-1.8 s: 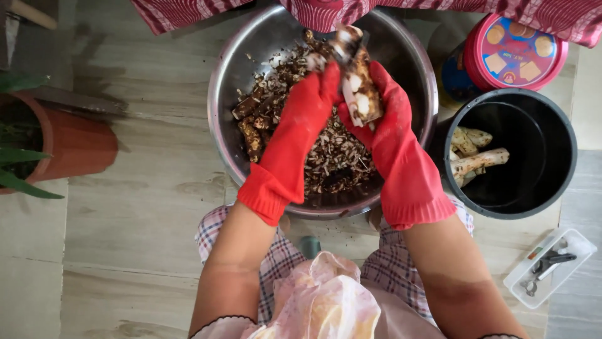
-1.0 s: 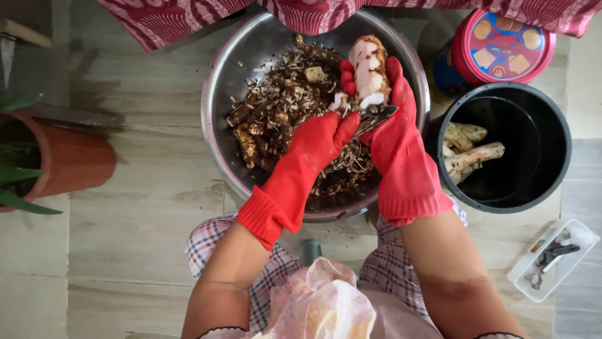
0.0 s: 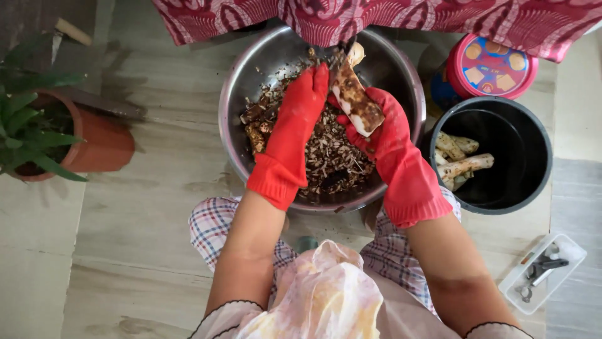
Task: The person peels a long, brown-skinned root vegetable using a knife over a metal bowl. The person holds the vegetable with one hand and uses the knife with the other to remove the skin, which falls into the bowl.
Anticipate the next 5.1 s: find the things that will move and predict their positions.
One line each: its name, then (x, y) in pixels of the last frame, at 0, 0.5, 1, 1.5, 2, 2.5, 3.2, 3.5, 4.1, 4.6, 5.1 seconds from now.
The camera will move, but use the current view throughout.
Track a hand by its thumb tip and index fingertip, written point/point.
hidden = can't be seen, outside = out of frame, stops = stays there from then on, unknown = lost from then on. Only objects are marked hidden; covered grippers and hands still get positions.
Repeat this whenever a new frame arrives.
long curved root vegetable: (354, 89) (351, 105) (330, 113) (318, 109) (327, 93) (340, 67) (349, 57) (339, 58) (343, 59) (343, 54) (339, 56)
yellow-handled peeler knife: (336, 66) (330, 93) (311, 101) (303, 93) (307, 78) (319, 70) (343, 117) (333, 78) (341, 127) (331, 123) (333, 120)
left hand: (325, 66)/(324, 83) (329, 98)/(324, 107) (304, 106)/(306, 118) (304, 106)/(304, 115) (308, 89)/(307, 103) (314, 83)/(318, 94) (329, 111)/(320, 131) (321, 77)/(322, 103) (329, 122)/(326, 131) (320, 124)/(318, 134) (317, 115)/(313, 132)
right hand: (368, 90)/(358, 96) (370, 107)/(356, 105) (340, 116)/(332, 116) (328, 113)/(323, 113) (339, 104)/(337, 91) (349, 78)/(351, 70) (361, 61)/(346, 71) (351, 71)/(343, 78) (346, 66)/(349, 61) (359, 63)/(351, 76) (347, 55)/(331, 72)

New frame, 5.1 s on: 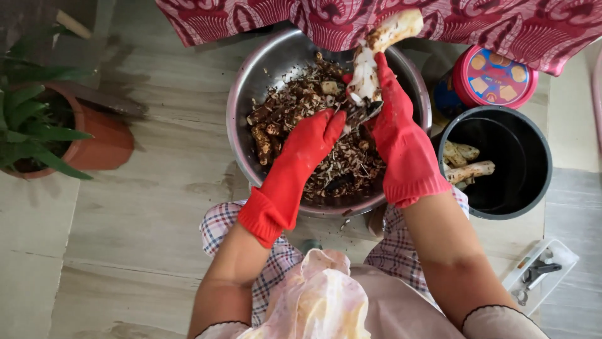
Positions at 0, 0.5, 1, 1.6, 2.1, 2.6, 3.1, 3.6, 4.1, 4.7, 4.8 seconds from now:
long curved root vegetable: (372, 55) (374, 63) (365, 83) (360, 85) (360, 88) (358, 84) (364, 82) (368, 73) (371, 72) (386, 62) (393, 54)
yellow-handled peeler knife: (357, 120) (355, 94) (349, 62) (349, 65) (350, 74) (350, 90) (348, 101) (358, 116) (354, 95) (359, 121) (340, 104)
left hand: (343, 114)/(334, 131) (344, 93)/(339, 113) (337, 59)/(335, 81) (342, 71)/(336, 81) (348, 79)/(340, 91) (351, 101)/(343, 111) (348, 111)/(341, 118) (349, 115)/(342, 134) (344, 96)/(338, 114) (348, 117)/(343, 134) (333, 106)/(341, 126)
right hand: (382, 54)/(359, 71) (381, 60)/(362, 73) (378, 65)/(349, 78) (372, 75)/(358, 87) (370, 77)/(356, 89) (373, 77)/(357, 87) (373, 75)/(360, 84) (381, 63)/(357, 67) (380, 70)/(368, 69) (394, 61)/(397, 58) (389, 61)/(404, 61)

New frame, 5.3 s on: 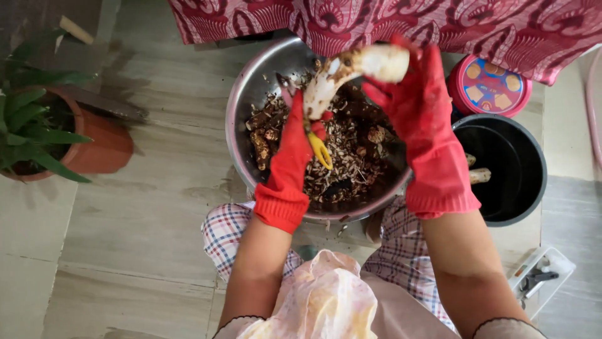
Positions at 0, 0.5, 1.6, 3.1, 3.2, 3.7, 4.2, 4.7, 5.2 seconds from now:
long curved root vegetable: (350, 66) (353, 78) (351, 84) (362, 83) (367, 84) (366, 87) (374, 92) (371, 89) (376, 89)
yellow-handled peeler knife: (310, 135) (313, 60) (342, 80) (366, 105) (363, 93) (354, 97) (353, 102) (362, 102) (370, 99)
left hand: (299, 93)/(322, 93) (319, 57)/(320, 77) (333, 82)/(317, 78) (362, 95)/(346, 102) (358, 87)/(342, 96) (348, 89)/(335, 90) (351, 98)/(338, 101) (358, 109)/(348, 111) (356, 95)/(357, 114)
right hand: (433, 47)/(393, 37) (349, 128)/(352, 100) (343, 130)/(351, 92) (351, 122)/(356, 102) (354, 125)/(357, 106) (379, 91)/(360, 106) (403, 80)/(364, 100) (360, 117)/(383, 95) (358, 110)/(378, 94)

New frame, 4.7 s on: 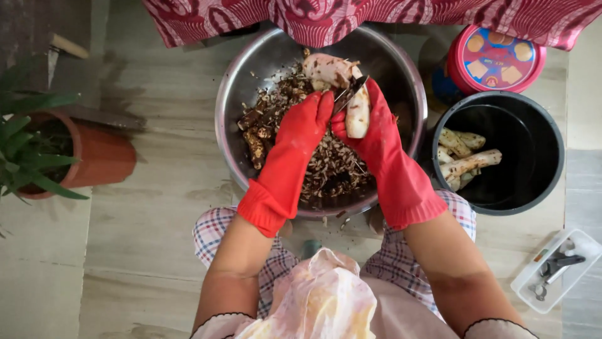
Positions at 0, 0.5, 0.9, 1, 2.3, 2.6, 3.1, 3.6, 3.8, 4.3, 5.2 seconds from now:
long curved root vegetable: (352, 83) (354, 84) (356, 83) (356, 86) (336, 77) (326, 80) (329, 78) (337, 70) (338, 66) (333, 72) (339, 77)
yellow-handled peeler knife: (342, 98) (350, 95) (353, 95) (352, 99) (329, 94) (301, 61) (313, 69) (332, 77) (349, 98) (285, 43) (312, 57)
left hand: (336, 108)/(330, 109) (332, 93)/(339, 111) (342, 91)/(335, 101) (346, 97)/(336, 103) (330, 94)/(321, 90) (302, 71)/(290, 65) (313, 80)/(300, 73) (326, 86)/(329, 90) (339, 103)/(338, 101) (283, 54)/(280, 50) (309, 71)/(300, 66)
right hand: (341, 114)/(366, 87) (335, 109)/(357, 89) (369, 87)/(367, 99) (374, 90)/(368, 101) (334, 130)/(341, 90) (329, 126)/(327, 79) (332, 124)/(331, 64) (345, 116)/(348, 62) (338, 119)/(348, 71) (334, 132)/(337, 90) (336, 126)/(343, 84)

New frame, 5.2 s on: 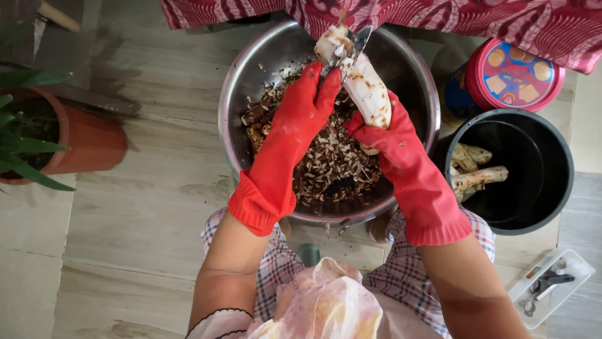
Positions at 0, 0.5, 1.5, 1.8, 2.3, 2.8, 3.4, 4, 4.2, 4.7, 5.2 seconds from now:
long curved root vegetable: (364, 83) (361, 78) (369, 75) (367, 70) (348, 77) (338, 77) (401, 93) (436, 91) (432, 87) (430, 92) (427, 95)
yellow-handled peeler knife: (337, 58) (359, 98) (368, 105) (319, 44) (304, 95) (323, 119) (334, 103) (328, 88) (336, 52) (358, 87) (337, 63)
left hand: (335, 74)/(321, 66) (351, 100)/(347, 95) (364, 104)/(358, 106) (324, 65)/(315, 64) (311, 55)/(304, 56) (311, 60)/(330, 66) (356, 75)/(345, 65) (330, 65)/(333, 62) (336, 70)/(329, 34) (376, 100)/(350, 34) (354, 70)/(344, 40)
right hand: (357, 136)/(366, 90) (361, 130)/(365, 88) (350, 119)/(376, 82) (379, 132)/(383, 61) (376, 82)/(406, 69) (376, 97)/(366, 73) (440, 77)/(436, 72) (473, 75)/(470, 91) (470, 71)/(468, 80) (462, 77)/(460, 81) (453, 72)/(452, 77)

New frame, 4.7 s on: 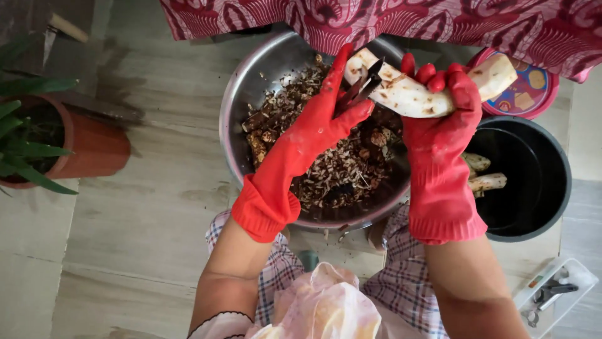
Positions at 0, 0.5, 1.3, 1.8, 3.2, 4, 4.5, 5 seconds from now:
long curved root vegetable: (423, 99) (420, 102) (428, 104) (420, 100) (421, 105) (404, 104) (413, 99) (416, 101)
yellow-handled peeler knife: (353, 94) (332, 72) (346, 88) (361, 98) (369, 112) (323, 88) (390, 123) (391, 129)
left hand: (371, 107)/(345, 45) (349, 79)/(339, 50) (361, 97)/(351, 56) (369, 106)/(335, 65) (384, 125)/(375, 109) (340, 84)/(339, 95) (402, 127)/(390, 125) (399, 136)/(391, 137)
right hand: (453, 85)/(451, 89) (445, 80)/(444, 85) (441, 87)/(445, 87) (441, 79)/(444, 88) (420, 96)/(427, 94) (441, 81)/(436, 81) (449, 71)/(428, 73) (450, 90)/(428, 85)

